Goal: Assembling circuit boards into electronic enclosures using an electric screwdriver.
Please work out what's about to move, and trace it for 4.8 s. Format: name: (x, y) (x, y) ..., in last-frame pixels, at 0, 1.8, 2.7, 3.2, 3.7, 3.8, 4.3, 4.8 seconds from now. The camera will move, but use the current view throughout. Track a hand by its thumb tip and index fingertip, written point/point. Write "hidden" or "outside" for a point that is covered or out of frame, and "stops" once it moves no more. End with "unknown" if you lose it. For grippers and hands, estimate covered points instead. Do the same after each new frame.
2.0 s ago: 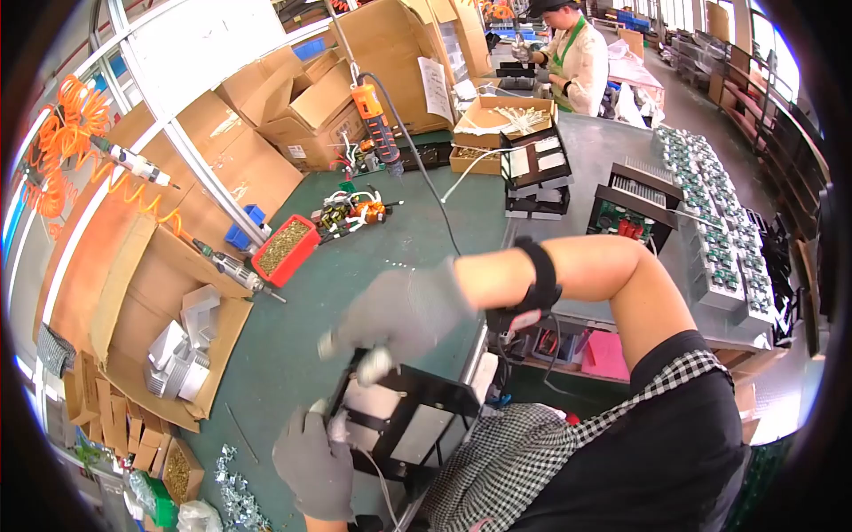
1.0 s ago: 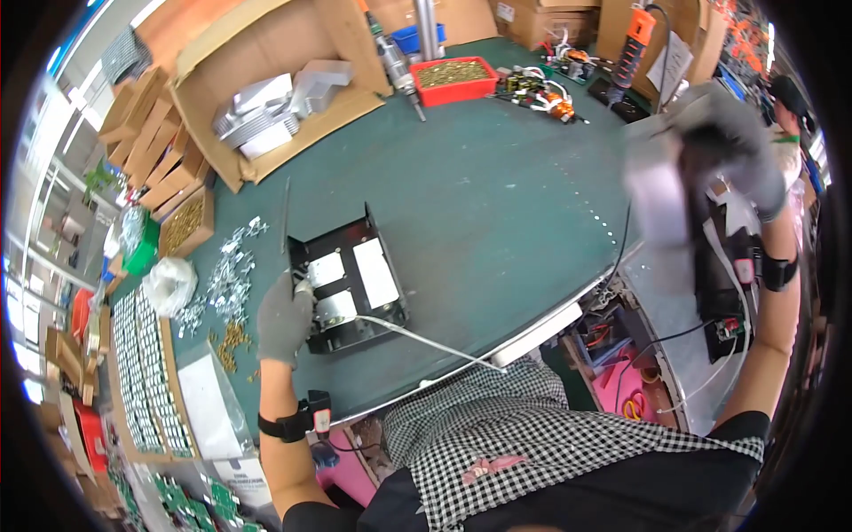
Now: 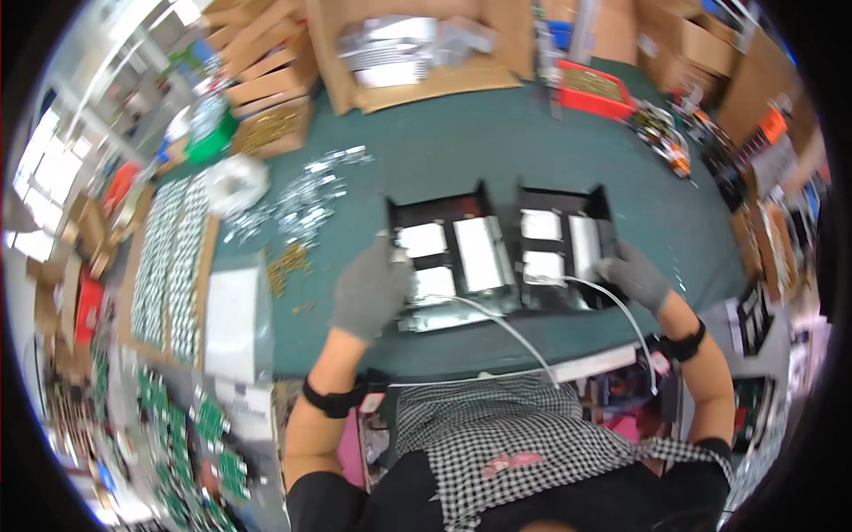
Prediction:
black metal enclosure with white cable: (450, 259) (442, 286) stops
black metal enclosure with white cable: (566, 249) (560, 279) stops
green circuit board with red capacitors: hidden (308, 304) (434, 271) (443, 248) (447, 274) (449, 275) (446, 279) (444, 262)
left hand: (403, 258)/(387, 244) (246, 296)/(259, 288) (401, 311)/(412, 289) (364, 339)/(376, 324) (361, 343)/(369, 336) (359, 343)/(367, 334) (328, 359)/(334, 344) (248, 478)/(207, 464)
right hand: (598, 271)/(597, 265) (611, 281)/(603, 252) (497, 256)/(474, 228) (492, 226)/(457, 204) (475, 245)/(440, 239) (473, 244)/(441, 241) (472, 246)/(441, 245) (511, 223)/(505, 219)

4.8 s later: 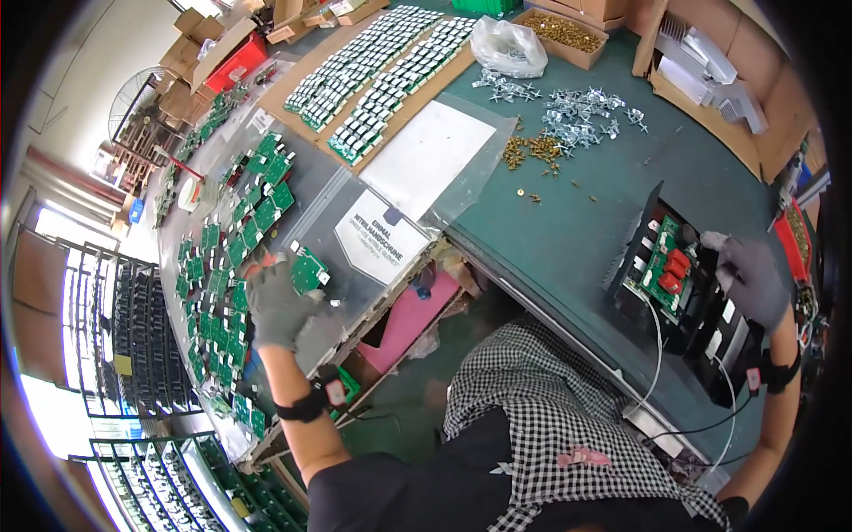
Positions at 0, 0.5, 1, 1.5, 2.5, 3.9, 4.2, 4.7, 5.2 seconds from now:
green circuit board with red capacitors: (266, 270) (361, 231) (782, 310) hidden (753, 328) (746, 322) stops
left hand: (312, 294)/(281, 253) (340, 244)/(366, 192) (688, 292)/(711, 246) (685, 304)/(713, 242) (670, 319)/(689, 281) (558, 200)/(555, 179) (592, 209)/(592, 195) (580, 199)/(585, 186) (655, 243)/(671, 200)
right hand: (729, 275)/(729, 268) (763, 341)/(770, 312) (693, 364)/(727, 314) (782, 349)/(800, 314) (735, 322)/(726, 301) unknown

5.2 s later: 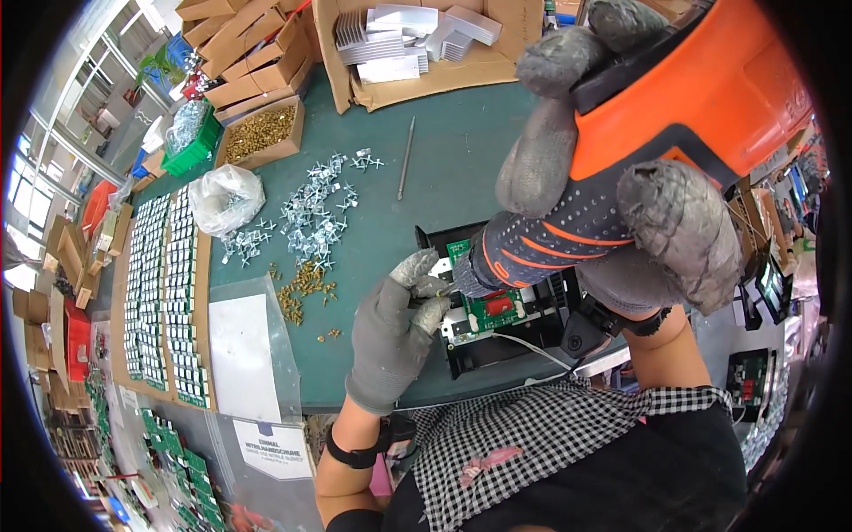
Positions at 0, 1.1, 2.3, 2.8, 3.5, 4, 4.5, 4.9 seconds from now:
orange and black electric screwdriver: (639, 166) (528, 127) (492, 146) (573, 140) (685, 158) (700, 137) (684, 112) (617, 121)
left hand: (447, 301)/(430, 253) (455, 255)/(480, 233) (440, 224)/(449, 201) (346, 317)/(341, 306) (488, 275)/(484, 233) (499, 276)/(495, 232) (522, 313)/(518, 264) (523, 325)/(517, 275)
right hand: (652, 199)/(572, 63) (471, 175)/(467, 122) (426, 197)/(419, 152) (555, 160)/(557, 104) (700, 151)/(673, 128) (716, 127)/(616, 81) (705, 140)/(635, 67) (563, 161)/(593, 76)

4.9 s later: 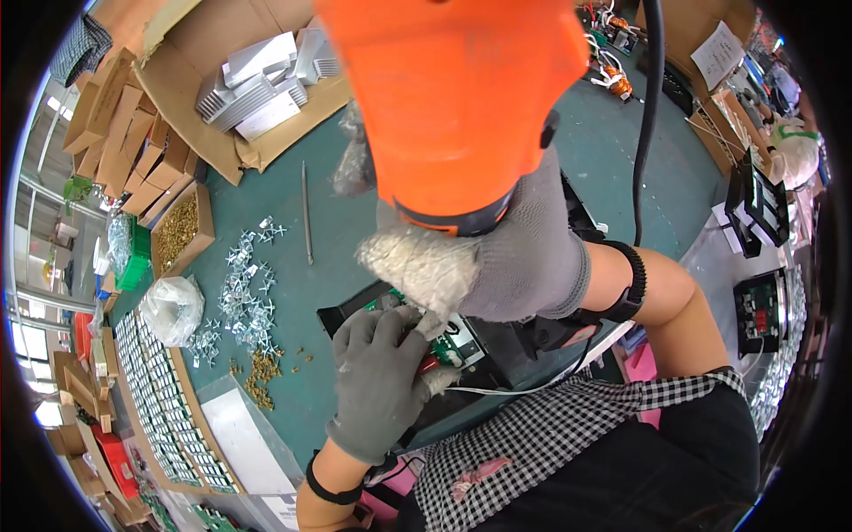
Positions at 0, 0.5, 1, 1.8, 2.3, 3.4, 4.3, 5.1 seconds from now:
orange and black electric screwdriver: (453, 146) (375, 154) (453, 172) (709, 268) (685, 233) (670, 179) (642, 132) (608, 129)
small brass screw: hidden hidden hidden (434, 319) (449, 328) (477, 356) hidden hidden
left hand: (456, 370)/(433, 321) (463, 377)/(432, 332) (320, 359)/(300, 346) (432, 327)/(421, 295) (455, 336)/(445, 299) (478, 363)/(464, 325) (491, 242)/(513, 208) (487, 233)/(510, 203)
right hand: (370, 264)/(375, 107) (374, 313)/(353, 164) (378, 249)/(356, 152) (753, 209)/(673, 58) (697, 202)/(612, 96) (615, 256)/(606, 159) (625, 172)/(610, 106) (573, 197)/(576, 149)

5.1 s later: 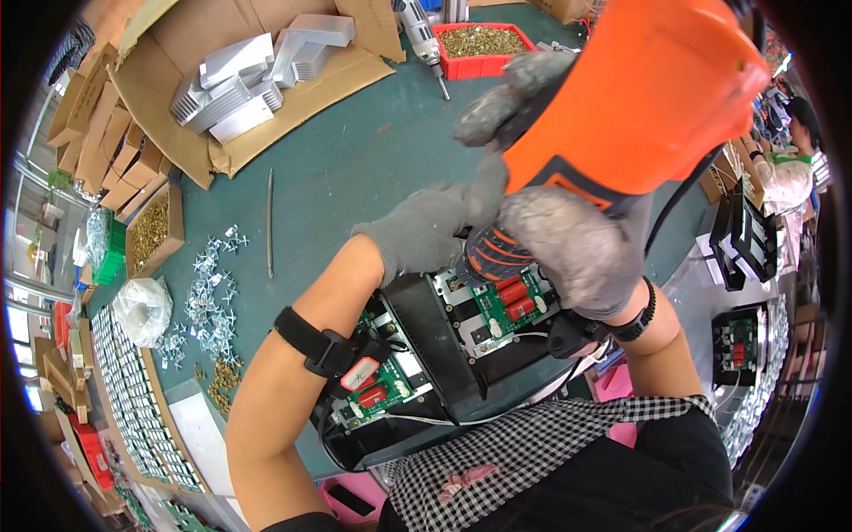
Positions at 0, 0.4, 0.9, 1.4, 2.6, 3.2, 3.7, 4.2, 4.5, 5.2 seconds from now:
orange and black electric screwdriver: (599, 146) (570, 139) (522, 139) (590, 172) (724, 188) (696, 166) (690, 143) (665, 114) (644, 110) (616, 103)
left hand: (461, 250)/(488, 219) (476, 246)/(477, 189) (430, 240)/(432, 192) (268, 375)/(258, 363) (427, 267)/(440, 245) (461, 276)/(466, 254) (453, 258)/(460, 242) (471, 242)/(486, 223) (477, 247)/(486, 231) (462, 240)/(457, 229)
right hand: (555, 219)/(562, 167) (472, 213)/(489, 118) (436, 209)/(434, 101) (617, 185)/(555, 83) (705, 177)/(676, 93) (687, 172)/(654, 119) (683, 140)/(638, 77) (596, 158)/(604, 84) (575, 164)/(593, 76) (560, 170)/(579, 72)

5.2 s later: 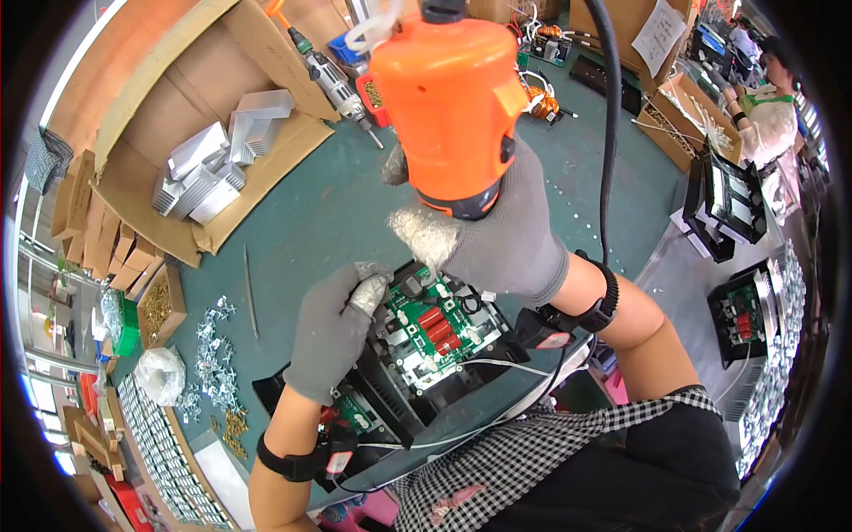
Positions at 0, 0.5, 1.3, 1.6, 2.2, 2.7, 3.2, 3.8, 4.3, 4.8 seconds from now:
orange and black electric screwdriver: (453, 133) (632, 246) (653, 287) (640, 250) (566, 199) (539, 222) (558, 203) (519, 306) (580, 274) (598, 280)
left hand: (384, 290)/(382, 279) (417, 352)/(402, 302) (437, 352)/(417, 310) (458, 362)/(438, 326) (442, 355)/(432, 329) (248, 381)/(238, 364) (257, 410)/(249, 407) (241, 423)/(235, 410) (395, 410)/(363, 363) (391, 410)/(355, 355)
right hand: (402, 227)/(403, 118) (451, 262)/(444, 156) (631, 273)/(570, 43) (682, 319)/(627, 63) (486, 270)/(491, 166) (496, 261)/(484, 157) (578, 198)/(537, 144) (523, 299)/(439, 175) (649, 264)/(535, 99) (650, 241)/(528, 182)

